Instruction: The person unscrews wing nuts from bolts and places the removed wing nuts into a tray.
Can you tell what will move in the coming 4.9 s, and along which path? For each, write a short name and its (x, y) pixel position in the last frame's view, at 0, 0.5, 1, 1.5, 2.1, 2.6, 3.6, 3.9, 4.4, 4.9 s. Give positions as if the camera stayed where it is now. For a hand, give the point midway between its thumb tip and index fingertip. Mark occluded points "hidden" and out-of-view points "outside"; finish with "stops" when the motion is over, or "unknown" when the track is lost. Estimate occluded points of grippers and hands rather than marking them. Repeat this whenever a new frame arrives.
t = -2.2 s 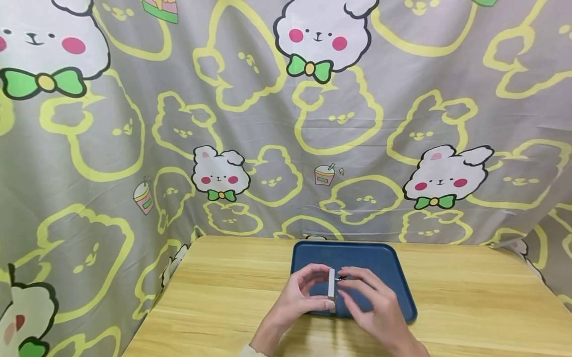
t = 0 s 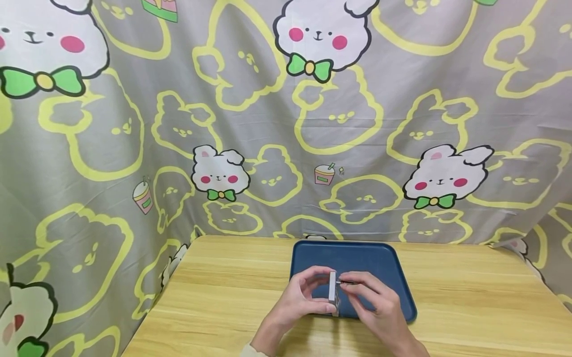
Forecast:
right hand: (344, 293) (346, 283) (349, 278) (346, 286) (345, 288) (344, 290) (350, 278) (348, 283) (347, 288) (344, 289)

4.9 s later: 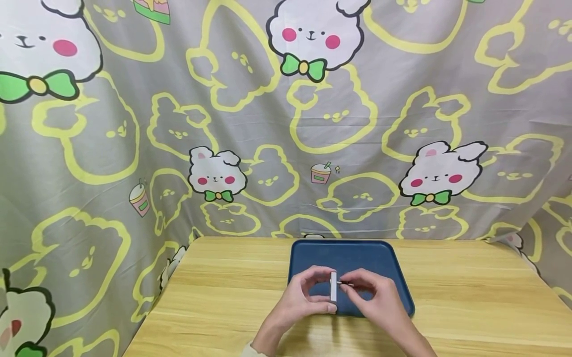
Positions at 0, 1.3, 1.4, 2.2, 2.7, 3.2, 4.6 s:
right hand: (342, 287) (348, 274) (347, 276) (345, 286) (343, 288) (342, 290) (346, 284)

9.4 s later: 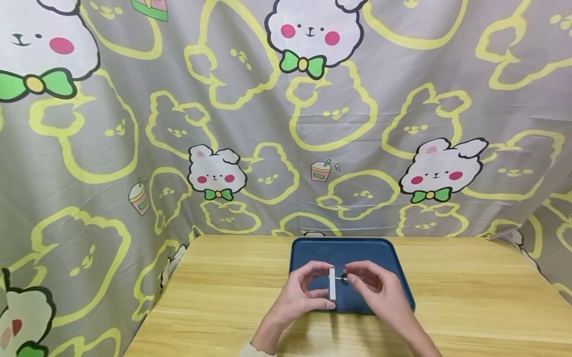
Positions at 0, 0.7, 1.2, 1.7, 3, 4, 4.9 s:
right hand: (347, 274) (346, 284) (344, 284) (342, 286) (348, 277) (344, 283) (343, 289)

